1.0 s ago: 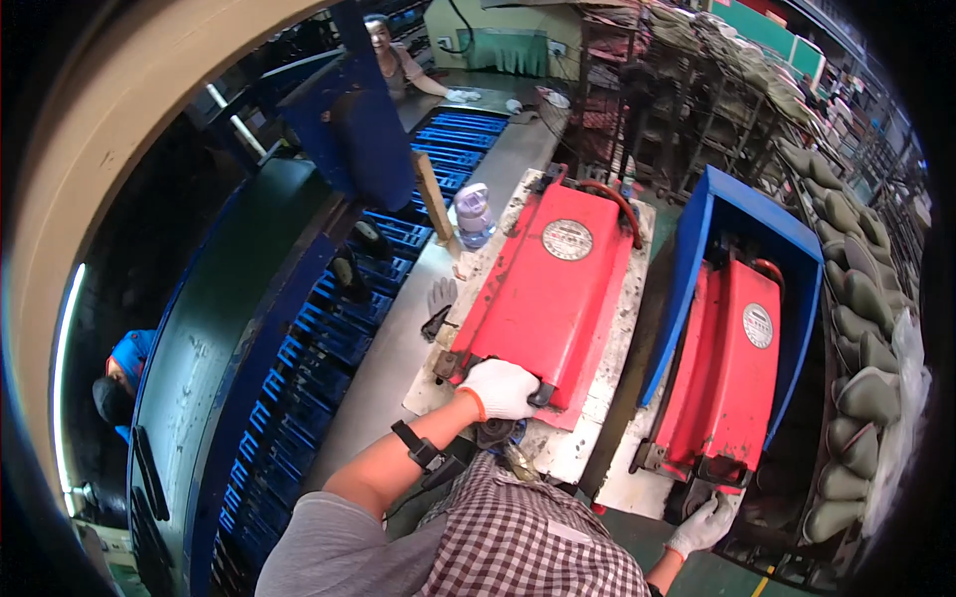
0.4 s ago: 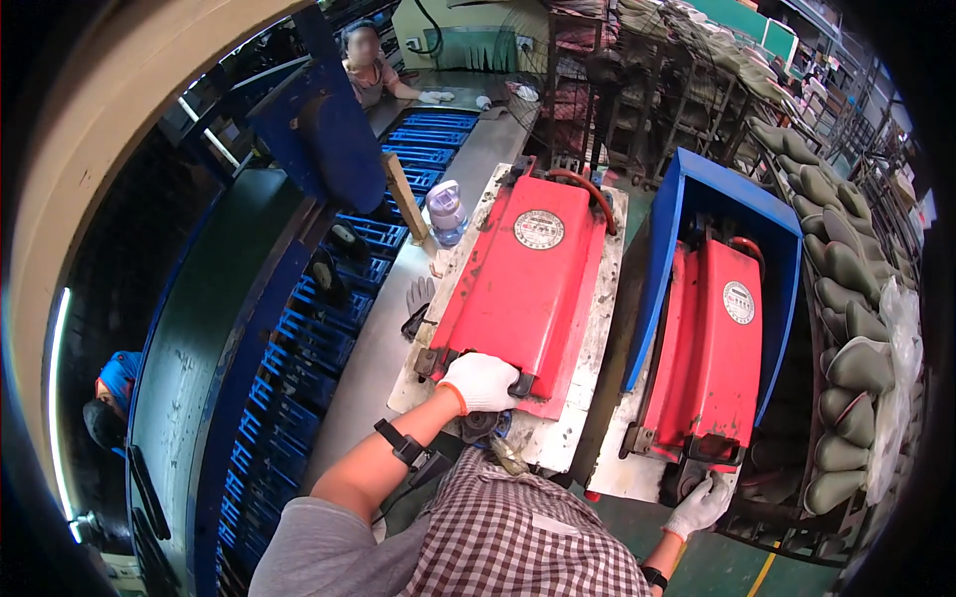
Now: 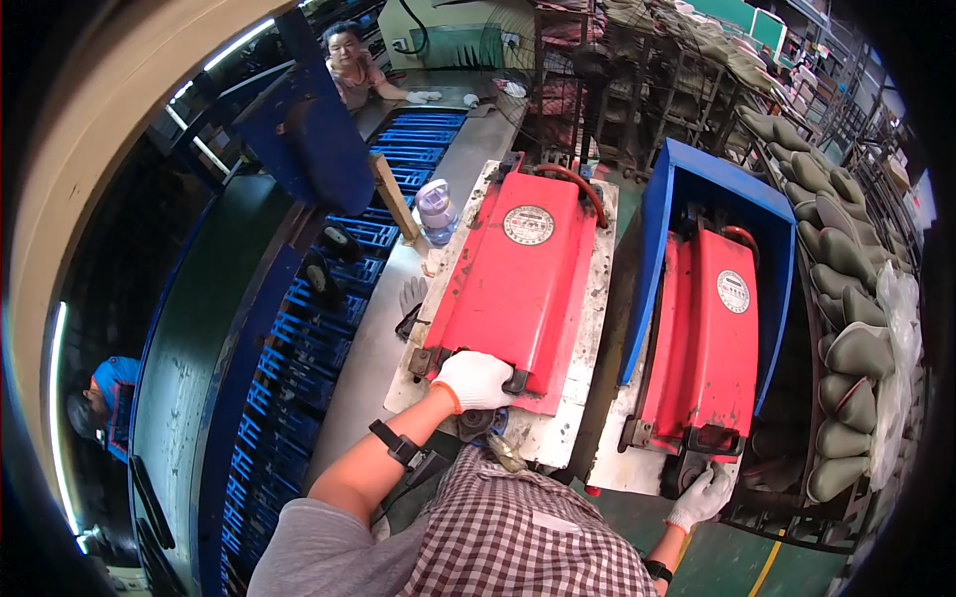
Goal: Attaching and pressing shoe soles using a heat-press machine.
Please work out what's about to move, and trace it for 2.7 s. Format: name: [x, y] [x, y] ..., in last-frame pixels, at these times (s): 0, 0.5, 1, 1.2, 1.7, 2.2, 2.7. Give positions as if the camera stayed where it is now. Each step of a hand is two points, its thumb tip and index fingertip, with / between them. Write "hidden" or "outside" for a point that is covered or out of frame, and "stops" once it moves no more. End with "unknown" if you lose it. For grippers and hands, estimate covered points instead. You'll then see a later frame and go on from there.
red heat-press lid: [511, 284] [511, 284] [511, 284] [511, 284] [521, 280] [549, 226] [546, 189]
brass-colored press valve lever: [505, 452] [505, 452] [504, 449] [503, 453] [449, 442] [426, 441] [426, 441]
left hand: [512, 400]/[494, 385] [513, 401]/[495, 386] [522, 401]/[503, 384] [525, 399]/[506, 383] [522, 393]/[510, 377] [477, 244]/[478, 176] [364, 335]/[355, 297]
right hand: [711, 472]/[717, 465] [718, 472]/[725, 464] [500, 456]/[504, 451] [496, 450]/[496, 451] [435, 450]/[440, 464] [505, 345]/[536, 319] [533, 338]/[540, 305]

